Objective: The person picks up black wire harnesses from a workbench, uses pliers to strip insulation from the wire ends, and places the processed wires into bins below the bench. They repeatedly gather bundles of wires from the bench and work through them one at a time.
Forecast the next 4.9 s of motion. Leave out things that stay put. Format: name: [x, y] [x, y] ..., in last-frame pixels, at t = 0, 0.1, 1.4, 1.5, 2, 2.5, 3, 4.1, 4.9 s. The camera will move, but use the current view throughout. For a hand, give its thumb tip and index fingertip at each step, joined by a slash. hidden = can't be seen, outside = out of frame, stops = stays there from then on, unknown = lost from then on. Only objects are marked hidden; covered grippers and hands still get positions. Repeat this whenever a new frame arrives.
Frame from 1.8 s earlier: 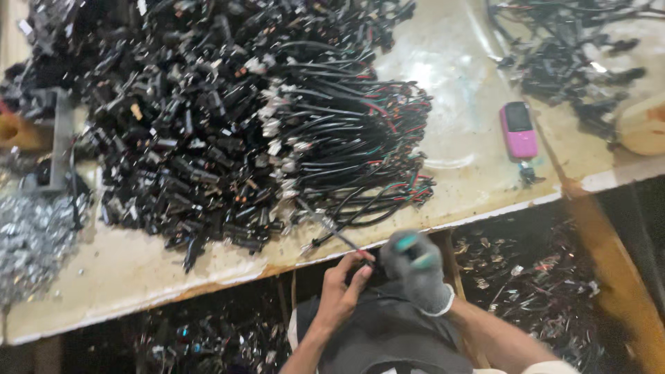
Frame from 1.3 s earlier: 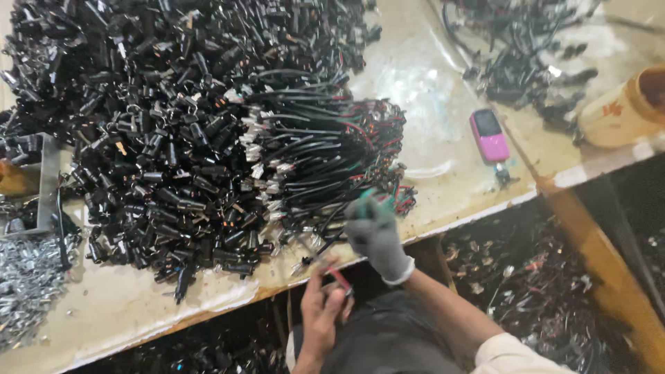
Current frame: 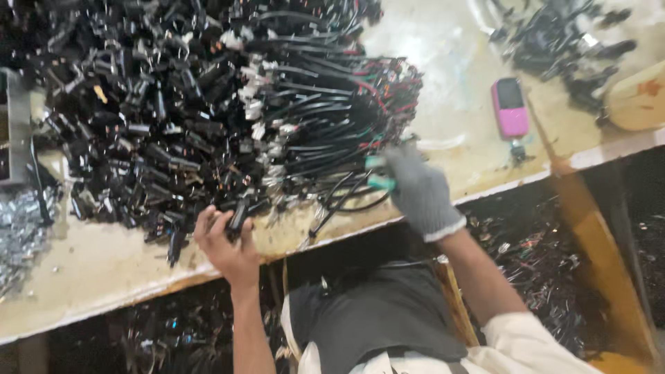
teal-handled pliers: [380, 175] [383, 177] [386, 225] [378, 216] [380, 281] [467, 228] [380, 224] [383, 214] [408, 269]
black ignition switch barrel: [238, 218] [237, 227] [351, 253] [351, 255] [358, 258] [365, 253] [359, 248] hidden hidden
black wire harness: hidden hidden [352, 207] [350, 203] [347, 214] [330, 223] [320, 221] hidden hidden
black ignition switch barrel: hidden hidden hidden hidden hidden hidden hidden [276, 204] [345, 267]
left hand: [247, 218]/[227, 210] [247, 230]/[233, 216] [363, 257]/[362, 241] [364, 257]/[363, 242] [368, 255]/[373, 253] [371, 257]/[374, 246] [375, 259]/[372, 234] [292, 227]/[282, 207] [344, 269]/[353, 249]
right hand: [386, 170]/[380, 146] [394, 179]/[386, 152] [399, 225]/[394, 209] [397, 223]/[394, 210] [384, 254]/[379, 244] [430, 229]/[429, 241] [376, 213]/[377, 199] [392, 217]/[394, 208] [365, 263]/[365, 257]

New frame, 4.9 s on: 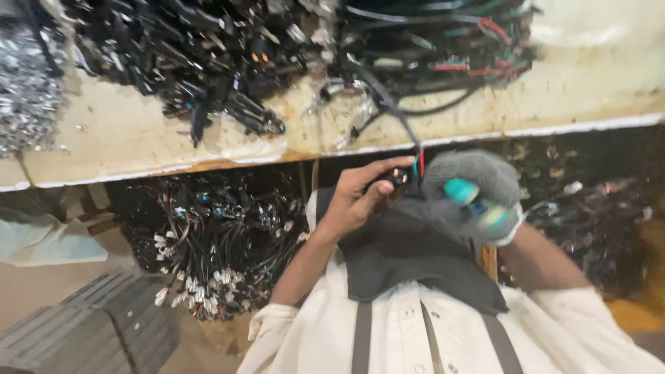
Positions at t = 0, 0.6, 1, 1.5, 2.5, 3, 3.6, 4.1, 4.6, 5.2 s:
teal-handled pliers: [473, 202] [410, 216] [454, 166] [537, 156] [425, 135] [432, 216] [556, 160] [418, 80] [417, 128] [412, 201]
black ignition switch barrel: [391, 180] [392, 182] [399, 181] [400, 194] hidden hidden hidden hidden hidden hidden
black wire harness: [395, 110] [384, 111] [375, 109] [386, 123] hidden hidden hidden hidden hidden hidden
black ignition switch barrel: hidden hidden hidden hidden [263, 44] [397, 182] [402, 199] [378, 187] hidden hidden
black wire harness: hidden hidden hidden hidden [372, 101] [382, 107] [354, 140] [435, 209] hidden hidden
black ignition switch barrel: hidden hidden hidden hidden hidden hidden hidden hidden [294, 133] [374, 185]
black wire harness: hidden hidden hidden hidden hidden hidden hidden hidden [400, 75] [374, 109]
left hand: [391, 183]/[405, 161] [395, 184]/[403, 169] [404, 188]/[403, 162] [407, 203]/[408, 174] [282, 69]/[275, 55] [405, 183]/[418, 161] [415, 205]/[416, 181] [369, 179]/[377, 151] [329, 145]/[317, 124] [392, 187]/[393, 167]
right hand: [418, 182]/[421, 176] [409, 196]/[407, 184] [420, 170]/[424, 160] [481, 162]/[476, 169] [442, 135]/[446, 120] [431, 200]/[422, 186] [491, 165]/[484, 178] [434, 75]/[434, 67] [430, 128]/[430, 110] [407, 191]/[394, 185]

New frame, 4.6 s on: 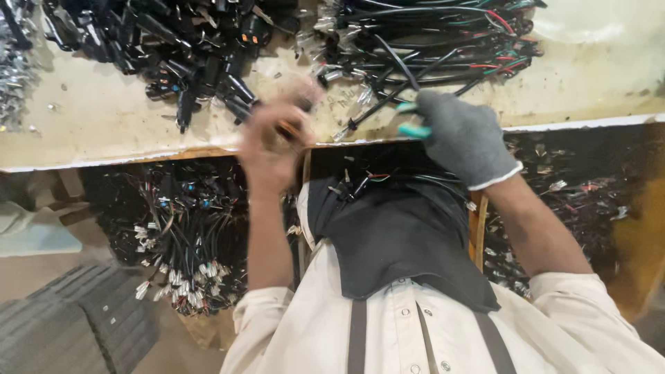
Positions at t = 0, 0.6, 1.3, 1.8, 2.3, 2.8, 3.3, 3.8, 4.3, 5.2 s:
teal-handled pliers: [415, 121] [408, 195] [494, 114] [473, 41] [435, 113] [462, 175] [431, 200] [456, 162] [536, 150] [485, 27]
black ignition switch barrel: [290, 121] [370, 177] [357, 187] [346, 185] hidden hidden hidden hidden hidden hidden
black wire harness: [400, 64] [372, 99] [360, 126] [426, 192] hidden hidden hidden hidden hidden hidden
black ignition switch barrel: hidden hidden hidden hidden [213, 93] [371, 174] [388, 180] [396, 175] [391, 190] hidden
black wire harness: hidden hidden hidden hidden [401, 60] [378, 100] [357, 107] [356, 105] [358, 122] hidden
black ignition switch barrel: hidden hidden hidden hidden [257, 94] [257, 94] [257, 94] [257, 94] [257, 94] [272, 87]
left hand: [325, 134]/[314, 112] [389, 180]/[390, 159] [394, 207]/[391, 161] [356, 181]/[358, 157] [255, 131]/[247, 106] [372, 184]/[385, 164] [393, 180]/[400, 163] [402, 176]/[408, 163] [397, 196]/[405, 172] [269, 103]/[271, 74]
right hand: [428, 121]/[428, 102] [403, 185]/[390, 178] [429, 110]/[432, 114] [489, 55]/[498, 40] [439, 118]/[459, 107] [453, 171]/[436, 165] [398, 185]/[401, 181] [419, 169]/[426, 166] [478, 156]/[474, 161] [493, 34]/[492, 21]

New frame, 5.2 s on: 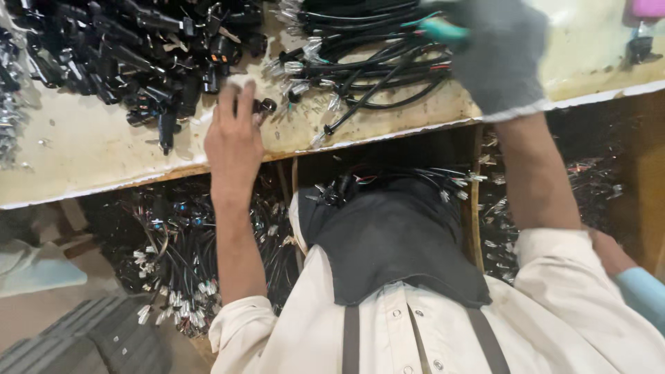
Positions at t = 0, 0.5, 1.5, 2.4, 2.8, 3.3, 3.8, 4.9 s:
teal-handled pliers: [445, 23] [411, 122] [537, 163] [447, 100] [431, 111] [424, 104] [404, 181] [457, 65]
black ignition switch barrel: [249, 102] [273, 156] [374, 182] hidden hidden hidden hidden hidden
black wire harness: hidden [370, 78] [329, 122] hidden hidden hidden hidden hidden
black ignition switch barrel: hidden hidden hidden hidden [184, 49] [363, 165] [364, 172] hidden
black wire harness: hidden hidden hidden [379, 71] [367, 92] [362, 106] [311, 122] hidden
left hand: [249, 118]/[248, 90] [302, 158]/[269, 140] [389, 187]/[389, 168] [290, 122]/[277, 97] [215, 60]/[193, 43] [380, 173]/[375, 145] [380, 178]/[378, 156] [334, 149]/[336, 121]
right hand: [454, 28]/[450, 16] [417, 121]/[423, 103] [452, 162]/[448, 172] [441, 80]/[450, 71] [445, 115]/[437, 94] [421, 113]/[425, 99] [394, 163]/[394, 156] [469, 44]/[469, 32]

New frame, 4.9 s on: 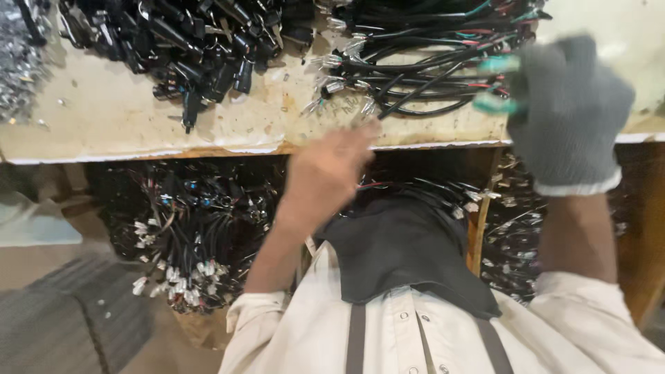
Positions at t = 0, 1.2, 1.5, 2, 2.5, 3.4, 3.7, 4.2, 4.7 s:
teal-handled pliers: [499, 85] [541, 146] [436, 147] [447, 134] [414, 221] [544, 163] [450, 113] [506, 135] [476, 126]
black ignition switch barrel: hidden [374, 169] [390, 167] [393, 166] [388, 185] [389, 209] [348, 199] hidden hidden
black wire harness: hidden [402, 102] [393, 107] [381, 125] [346, 140] [362, 187] [407, 212] hidden hidden
black ignition switch barrel: hidden hidden hidden hidden hidden hidden hidden [264, 17] [392, 175]
left hand: [358, 150]/[364, 123] [389, 175]/[385, 153] [399, 174]/[397, 147] [404, 177]/[405, 154] [404, 187]/[415, 173] [409, 209]/[411, 183] [364, 205]/[368, 182] [279, 43]/[268, 14] [391, 181]/[400, 160]
right hand: [515, 66]/[517, 54] [497, 124]/[512, 116] [451, 141]/[461, 129] [441, 138]/[467, 120] [408, 200]/[405, 184] [479, 181]/[469, 182] [447, 112]/[462, 106] [501, 128]/[514, 120] [485, 128]/[504, 124]

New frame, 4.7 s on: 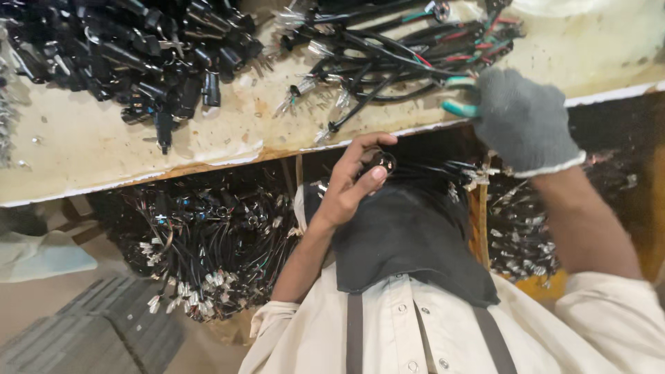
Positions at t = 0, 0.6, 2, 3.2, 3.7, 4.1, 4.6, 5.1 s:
teal-handled pliers: [462, 97] [448, 136] [420, 101] [538, 156] [442, 42] [437, 109] [455, 93] [467, 186]
black wire harness: [400, 96] [335, 127] hidden hidden hidden hidden hidden hidden
black ignition switch barrel: hidden hidden hidden [378, 180] [347, 183] hidden hidden hidden
black wire harness: hidden hidden [382, 43] [335, 118] [421, 190] hidden hidden hidden
black ignition switch barrel: hidden hidden hidden hidden hidden hidden [310, 135] [366, 176]
black wire harness: hidden hidden hidden hidden hidden [375, 78] [388, 63] [384, 108]
left hand: [379, 170]/[386, 145] [396, 162]/[399, 149] [227, 14]/outside [386, 180]/[387, 156] [377, 190]/[374, 156] [221, 64]/[238, 22] [319, 136]/[325, 110] [373, 187]/[379, 159]
right hand: [472, 97]/[492, 90] [415, 162]/[413, 145] [424, 99]/[433, 78] [466, 174]/[463, 169] [490, 33]/[467, 16] [447, 106]/[452, 93] [442, 95]/[454, 70] [408, 167]/[413, 165]

